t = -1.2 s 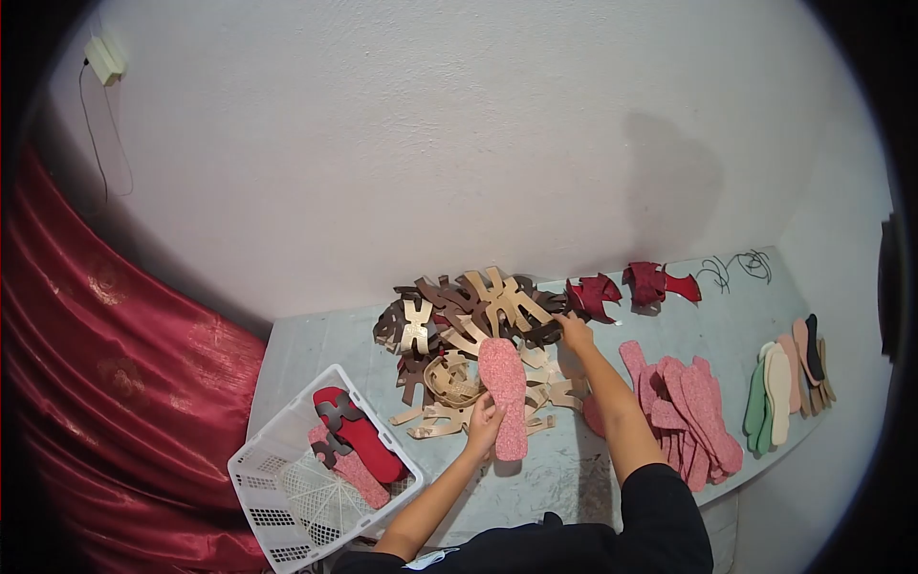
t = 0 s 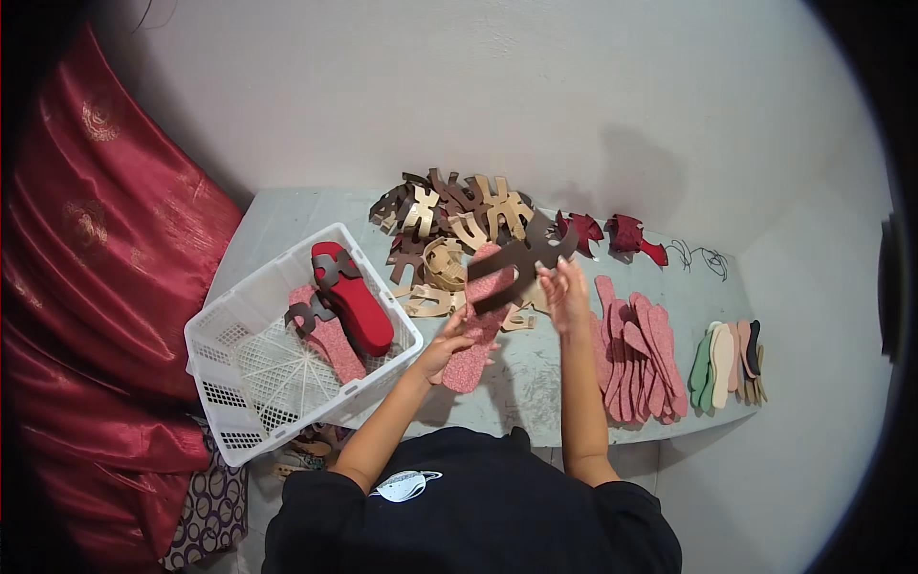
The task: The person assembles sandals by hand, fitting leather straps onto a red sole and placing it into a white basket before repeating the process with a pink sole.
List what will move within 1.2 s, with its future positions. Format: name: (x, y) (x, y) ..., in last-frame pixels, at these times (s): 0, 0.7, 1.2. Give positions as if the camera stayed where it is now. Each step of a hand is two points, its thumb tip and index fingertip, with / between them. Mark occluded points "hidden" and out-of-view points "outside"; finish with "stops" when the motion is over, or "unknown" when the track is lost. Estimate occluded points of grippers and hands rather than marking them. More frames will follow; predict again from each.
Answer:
pink speckled sole: (478, 319) (447, 335) (431, 340)
dark brown leather strap: (522, 264) (452, 308) (436, 311)
left hand: (473, 340)/(474, 304) (443, 334)/(444, 312) (425, 329)/(433, 320)
right hand: (562, 261)/(556, 250) (477, 332)/(478, 331) (462, 337)/(465, 334)

